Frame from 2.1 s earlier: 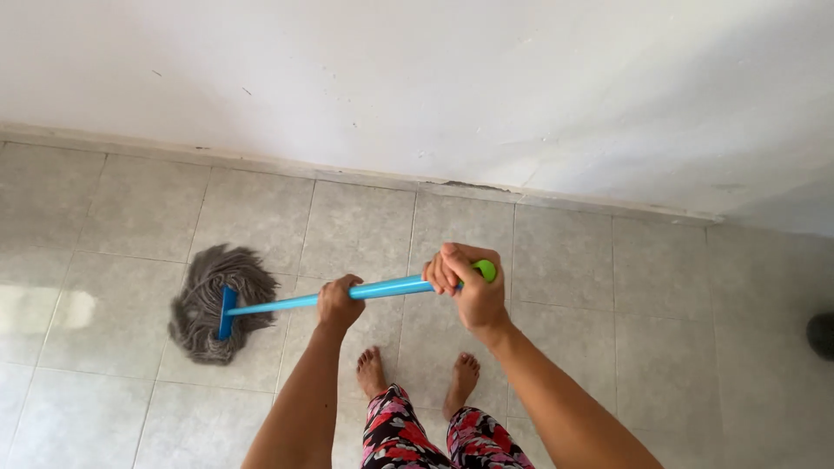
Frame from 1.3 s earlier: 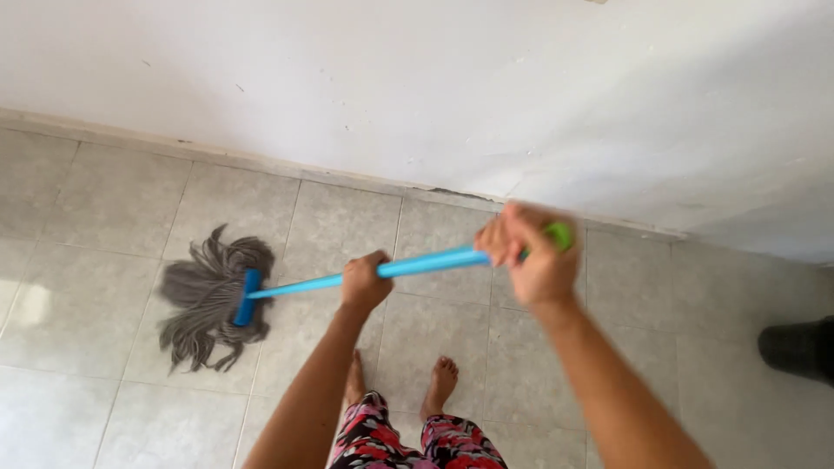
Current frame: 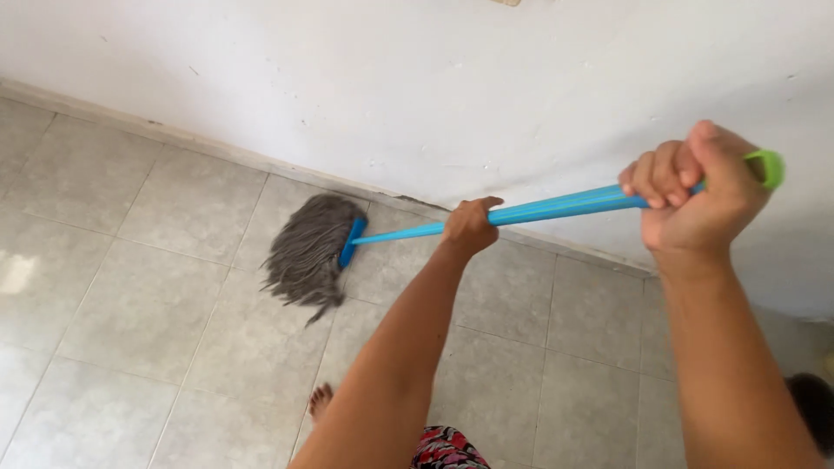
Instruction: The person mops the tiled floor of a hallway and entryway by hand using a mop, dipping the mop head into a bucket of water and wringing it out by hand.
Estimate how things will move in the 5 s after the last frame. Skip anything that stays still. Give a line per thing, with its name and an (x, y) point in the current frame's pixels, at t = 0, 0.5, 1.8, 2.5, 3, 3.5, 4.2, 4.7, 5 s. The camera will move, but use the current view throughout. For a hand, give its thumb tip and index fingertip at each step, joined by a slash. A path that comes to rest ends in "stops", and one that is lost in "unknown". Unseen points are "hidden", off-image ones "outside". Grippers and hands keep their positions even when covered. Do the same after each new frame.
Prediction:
blue-handled string mop: (430, 229) (208, 341) (254, 369) (153, 463) (405, 284) (357, 259) (484, 265) (406, 245) (491, 246)
left hand: (485, 220)/(499, 199) (276, 300)/(273, 281) (311, 299)/(312, 294) (237, 397)/(235, 378) (466, 259)/(470, 251) (403, 261)/(412, 249) (513, 266)/(526, 260) (430, 276)/(437, 265) (531, 270)/(531, 269)
right hand: (698, 129)/(697, 194) (329, 205)/(351, 235) (346, 168)/(372, 203) (239, 327)/(265, 350) (657, 129)/(666, 185) (563, 223)/(557, 259) (756, 162)/(751, 203) (589, 247)/(586, 270) (785, 234)/(771, 276)

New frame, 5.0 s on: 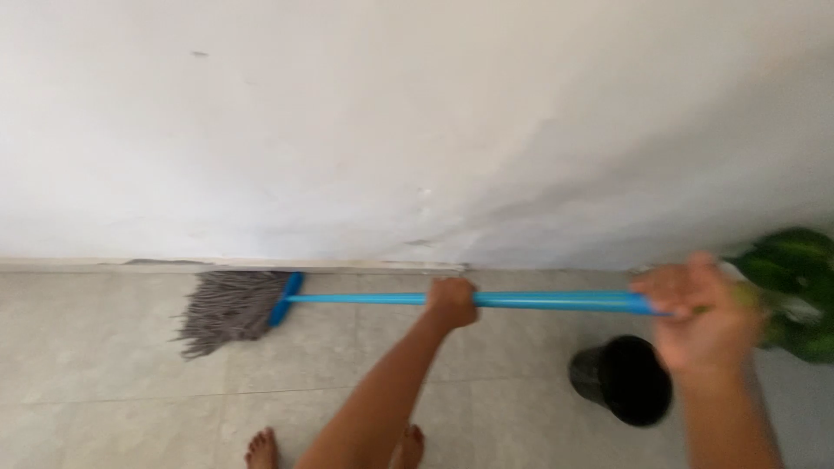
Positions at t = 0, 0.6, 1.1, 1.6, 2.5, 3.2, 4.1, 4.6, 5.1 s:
blue-handled string mop: (412, 300) (292, 287) (201, 310) (370, 247) (285, 301) (144, 384) (142, 345) outside (213, 319)
left hand: (469, 307)/(470, 305) (364, 273)/(369, 269) (289, 299)/(293, 289) (441, 225)/(444, 224) (366, 262)/(369, 254) (244, 334)/(248, 323) (255, 275)/(259, 269) (98, 440)/(99, 427) (302, 282)/(311, 274)
right hand: (704, 267)/(696, 318) (496, 174)/(494, 227) (367, 225)/(369, 267) (651, 74)/(635, 154) (443, 158)/(469, 221) (240, 257)/(275, 294) (158, 146)/(233, 210) (10, 408)/(50, 433) (336, 184)/(358, 223)

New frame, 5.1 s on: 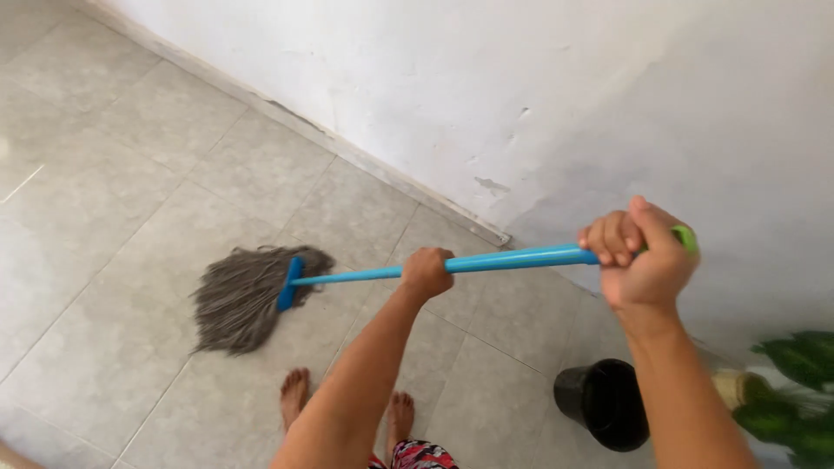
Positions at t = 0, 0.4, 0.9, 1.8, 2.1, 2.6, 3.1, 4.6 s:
blue-handled string mop: (388, 272) (389, 267) (430, 260) (387, 252) (367, 258) (350, 264) (152, 394) (474, 281)
left hand: (442, 271)/(451, 267) (429, 282)/(438, 277) (466, 266)/(472, 262) (429, 250)/(435, 247) (413, 253)/(419, 249) (407, 237)/(410, 231) (225, 371)/(226, 365) (509, 268)/(513, 264)
right hand: (634, 204)/(639, 249) (607, 280)/(596, 322) (671, 258)/(656, 305) (588, 220)/(574, 277) (546, 221)/(536, 281) (544, 140)/(559, 185) (261, 349)/(276, 377) (769, 206)/(781, 259)

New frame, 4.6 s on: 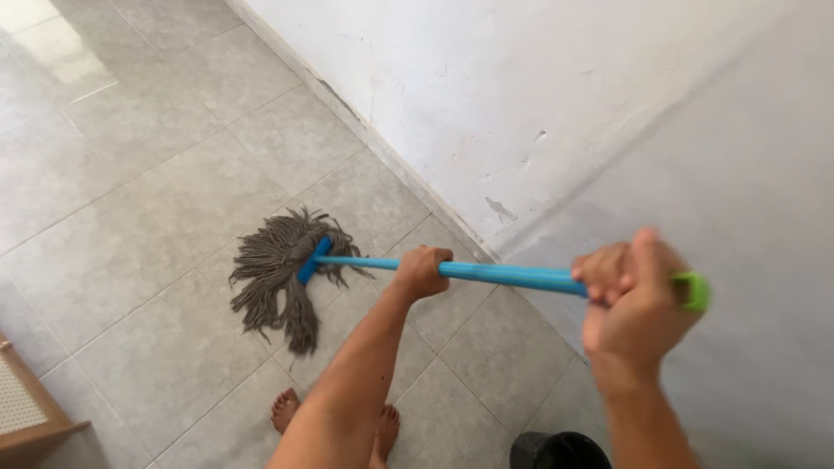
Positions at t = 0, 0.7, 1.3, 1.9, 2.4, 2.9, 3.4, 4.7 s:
blue-handled string mop: (384, 263) (289, 229) (173, 269) (300, 239) (311, 261) (146, 358) (353, 239) (215, 349)
left hand: (442, 272)/(446, 270) (361, 245)/(365, 242) (254, 258)/(260, 252) (373, 240)/(380, 225) (386, 247)/(389, 243) (238, 322)/(242, 310) (422, 230)/(431, 225) (306, 315)/(313, 292)
right hand: (640, 232)/(636, 285) (449, 209)/(432, 258) (313, 184)/(322, 223) (491, 131)/(497, 183) (499, 113)/(506, 159) (298, 232)/(311, 267) (570, 129)/(566, 175) (390, 256)/(397, 302)

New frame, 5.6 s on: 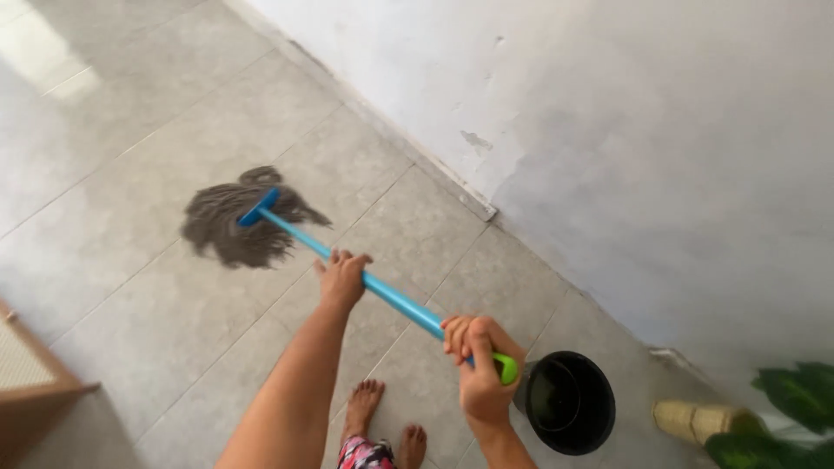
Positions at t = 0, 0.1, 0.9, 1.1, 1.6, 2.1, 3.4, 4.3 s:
blue-handled string mop: (319, 249) (330, 249) (571, 297) (557, 266) (612, 290) outside (824, 407) (731, 390)
left hand: (366, 277)/(375, 262) (371, 279)/(383, 271) (589, 340)/(598, 344) (557, 297)/(574, 296) (605, 313)/(610, 312) (817, 251)/(802, 249) (777, 424)/(763, 414) (677, 408)/(671, 406)
right hand: (484, 325)/(477, 355) (510, 324)/(502, 357) outside outside/(829, 430) outside (638, 279)/(670, 266) outside outside

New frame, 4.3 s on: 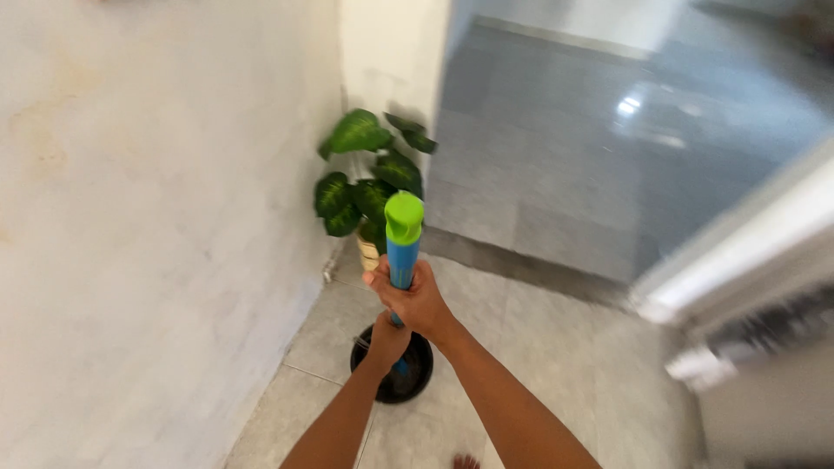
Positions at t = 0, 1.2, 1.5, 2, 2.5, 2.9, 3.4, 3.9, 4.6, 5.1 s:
blue-handled string mop: (397, 317) outside outside outside (358, 426) (413, 344) (495, 231) (540, 158) (556, 101) (560, 86)
black plastic bucket: (395, 366) (367, 411) (361, 418) (380, 416) (399, 315) (456, 252) (506, 183) (534, 140) (554, 92) (550, 86)
left hand: (413, 319)/(413, 322) (446, 440)/(447, 444) outside outside outside (392, 419)/(391, 441) (494, 268)/(493, 283) (556, 166)/(551, 181) (556, 100)/(553, 113) (570, 81)/(566, 93)
right hand: (367, 277)/(391, 294) outside outside outside outside (392, 410)/(392, 407) (495, 267)/(485, 266) (555, 180)/(539, 185) (550, 120)/(545, 124) (565, 101)/(556, 106)

